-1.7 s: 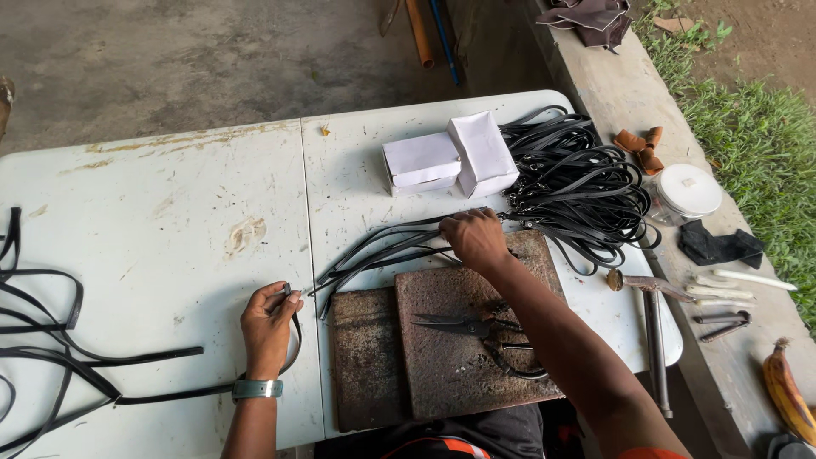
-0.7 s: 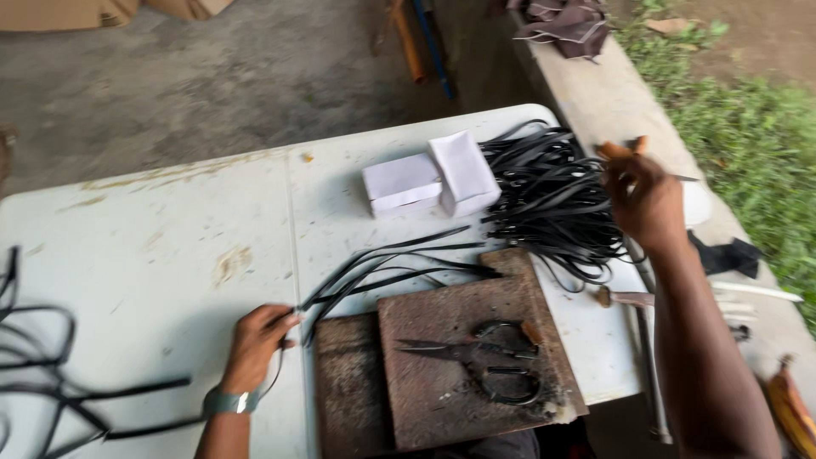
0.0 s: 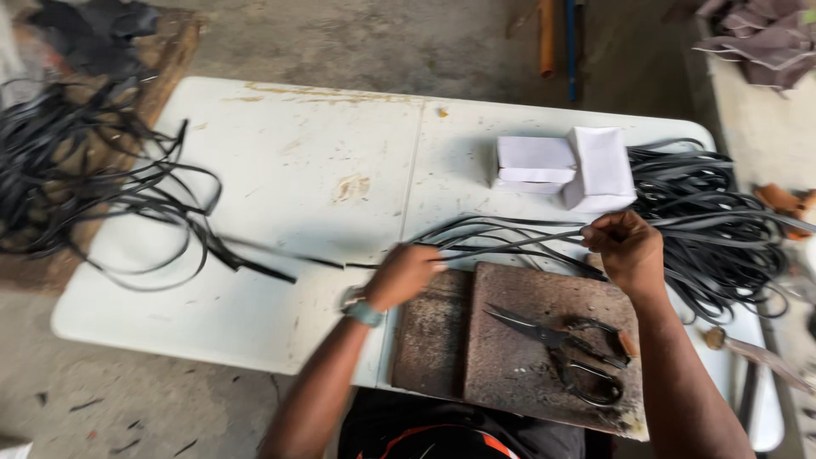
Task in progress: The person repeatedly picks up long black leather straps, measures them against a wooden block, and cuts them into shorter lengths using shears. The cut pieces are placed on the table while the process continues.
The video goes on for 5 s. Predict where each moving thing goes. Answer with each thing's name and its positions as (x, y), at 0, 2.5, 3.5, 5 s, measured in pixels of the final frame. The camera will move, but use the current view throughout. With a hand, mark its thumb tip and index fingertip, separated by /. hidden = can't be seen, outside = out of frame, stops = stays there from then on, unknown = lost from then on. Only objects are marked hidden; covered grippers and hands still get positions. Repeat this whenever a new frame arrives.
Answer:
long black leather strap: (446, 259) (412, 307) (429, 301) (401, 307)
short black leather strap: hidden hidden (508, 220) (552, 213)
left hand: (447, 266)/(441, 269) (338, 306)/(336, 304) (287, 299)/(281, 295) (544, 235)/(553, 205)
right hand: (585, 231)/(593, 229) (639, 243)/(650, 243) (743, 309)/(754, 307) (592, 216)/(593, 218)

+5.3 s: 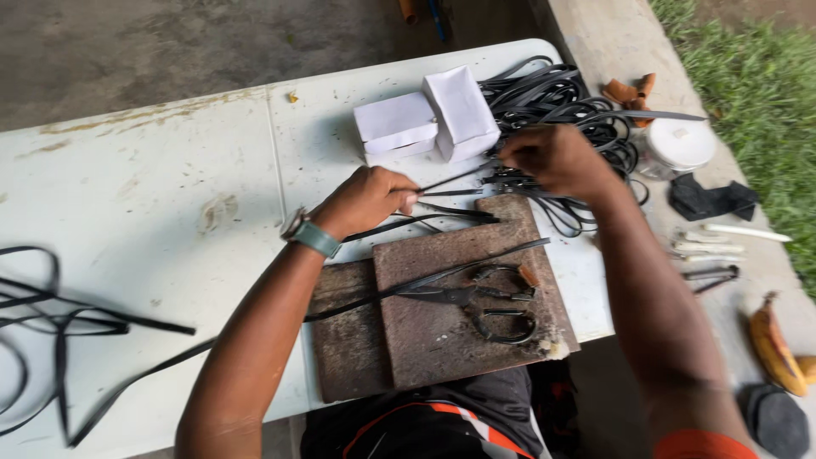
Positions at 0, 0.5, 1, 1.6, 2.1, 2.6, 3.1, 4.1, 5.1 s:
long black leather strap: (312, 317) (312, 317) (312, 317) (307, 309) (306, 310) (306, 304) (284, 315) (312, 305) (326, 301)
short black leather strap: (427, 187) (447, 234) (428, 243) (438, 243) (439, 244) (442, 245) (429, 245) (440, 248) (427, 245)
left hand: (407, 199)/(418, 197) (347, 281)/(348, 275) (341, 285)/(344, 280) stops
right hand: (514, 159)/(504, 157) (549, 205)/(535, 191) (567, 180)/(553, 183) (558, 213)/(555, 218) (558, 206)/(556, 211) (561, 220)/(557, 209) (561, 211)/(557, 209) (555, 207)/(558, 199) (557, 207)/(561, 191)

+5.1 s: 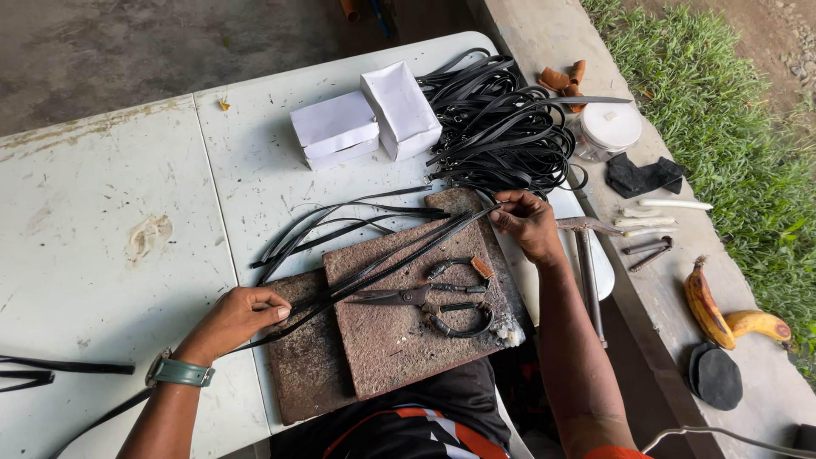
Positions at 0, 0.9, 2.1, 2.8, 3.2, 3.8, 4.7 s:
long black leather strap: (261, 340) (262, 341) (252, 345) (242, 349) (261, 348) (258, 354) (352, 297)
short black leather strap: (376, 261) (373, 263) (355, 288) (438, 209) (374, 236) stops
left hand: (288, 313)/(289, 311) (287, 313)/(288, 314) (444, 233)/(443, 233) (435, 203)/(436, 206) (477, 234)/(473, 220) (446, 271)/(434, 281) (342, 308)/(339, 319)
right hand: (494, 214)/(496, 198) (492, 213)/(495, 208) (501, 221)/(499, 223) (490, 222)/(492, 213) (488, 227)/(486, 226) (455, 265)/(450, 270) (578, 173)/(573, 183)

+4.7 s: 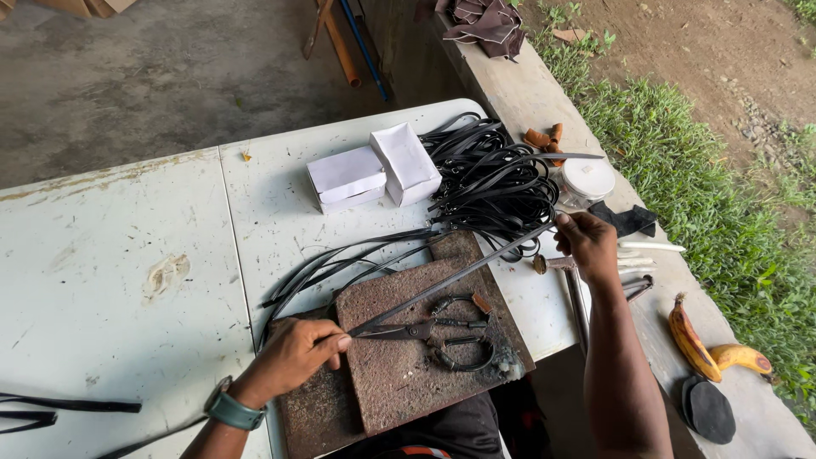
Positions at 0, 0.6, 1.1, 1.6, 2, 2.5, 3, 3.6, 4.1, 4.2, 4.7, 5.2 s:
black-handled metal shears: (425, 330) (425, 330) (422, 332) (420, 328) (479, 337) (427, 355) (375, 373) (360, 366) (364, 359) (372, 373) (388, 362) (383, 366)
long black leather strap: (354, 331) (140, 436) (178, 402) (168, 391) (137, 440) (117, 447) outside outside outside outside outside (168, 386)
left hand: (346, 341)/(341, 353) (310, 343)/(319, 339) (321, 340)/(319, 337) (326, 328)/(321, 318) (309, 319)/(310, 313) (298, 310)/(297, 319) (293, 309)/(298, 303) (308, 328)/(311, 321) (308, 330)/(312, 326) (306, 330)/(309, 328) (234, 317)/(232, 310) (322, 260)/(320, 254)
right hand: (559, 214)/(555, 223) (494, 296)/(490, 272) (457, 350)/(448, 326) (457, 329)/(435, 309) (445, 329)/(433, 302) (445, 339)/(435, 333) (371, 377)/(367, 388) (337, 380)/(345, 362) (335, 374)/(351, 363) (344, 376)/(361, 366) (408, 379)/(382, 342) (418, 378)/(404, 347)

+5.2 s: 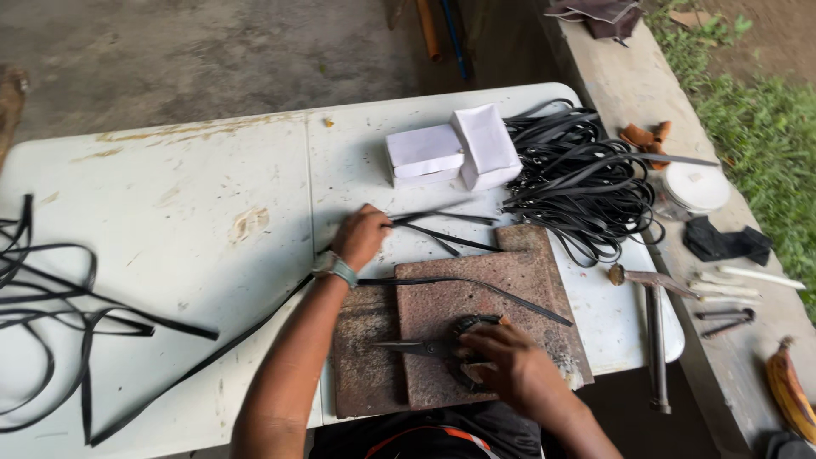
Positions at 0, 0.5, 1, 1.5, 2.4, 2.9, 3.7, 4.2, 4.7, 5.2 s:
black-handled metal shears: (444, 348) (458, 345) (458, 345) (458, 345) (458, 345) (458, 345) (450, 348) (495, 305) (513, 235) (614, 188)
long black leather strap: (255, 329) (359, 274) (359, 274) (359, 274) (359, 274) (359, 274) (158, 393) (142, 422) (215, 365) (259, 369)
short black leather strap: (472, 282) (475, 285) (521, 261) (527, 258) (578, 216) (665, 162) stops
bunch of short black straps: (402, 224) (382, 222) stops
left hand: (392, 233)/(390, 227) (380, 294)/(380, 281) (381, 276)/(375, 276) (380, 277)/(383, 281) (424, 274)/(418, 267) (357, 296)/(349, 284) (277, 320)/(266, 312) (289, 324)/(288, 326) (371, 317)/(372, 321) (326, 329)/(326, 320)
right hand: (477, 366)/(468, 333) (570, 314)/(571, 309) (646, 262)/(640, 252) (655, 243)/(657, 238) (699, 194)/(706, 192) (743, 175)/(776, 159) (491, 358)/(474, 329) (476, 336)/(484, 319) (473, 259)/(491, 255) (569, 194)/(592, 195)

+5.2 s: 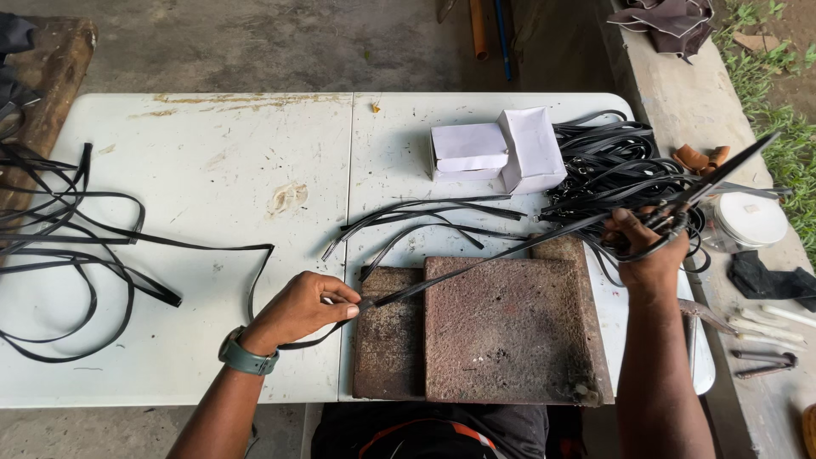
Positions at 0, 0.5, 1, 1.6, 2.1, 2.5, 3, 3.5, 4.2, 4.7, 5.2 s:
black-handled metal shears: (676, 209) (726, 247) (690, 256) (744, 269) (522, 385) (483, 380) (475, 380) (622, 285) (739, 253) (618, 340) (483, 394)
long black leather strap: (306, 343) (280, 318) (257, 331) (314, 328) (295, 301) (297, 316) (288, 328) (298, 323) (260, 330) (258, 335) (270, 333)
bunch of short black straps: (414, 214) (414, 214) (400, 212) (391, 190) stops
left hand: (357, 312)/(358, 302) (398, 314)/(400, 306) (398, 238)/(402, 215) (426, 316)/(423, 307) (413, 294)/(419, 296) (423, 330)/(434, 322) (419, 354)/(421, 354) (433, 354)/(430, 354) (376, 340)/(373, 343) (400, 322)/(401, 324) (407, 332)/(411, 339)
right hand: (622, 209)/(646, 213) (668, 247)/(690, 260) (641, 257)/(655, 259) (689, 267)/(709, 272) (535, 397)/(510, 412) (465, 392)/(484, 363) (447, 403)/(461, 394) (572, 316)/(574, 308) (680, 255)/(707, 259) (606, 368)/(590, 362) (479, 415)/(487, 380)

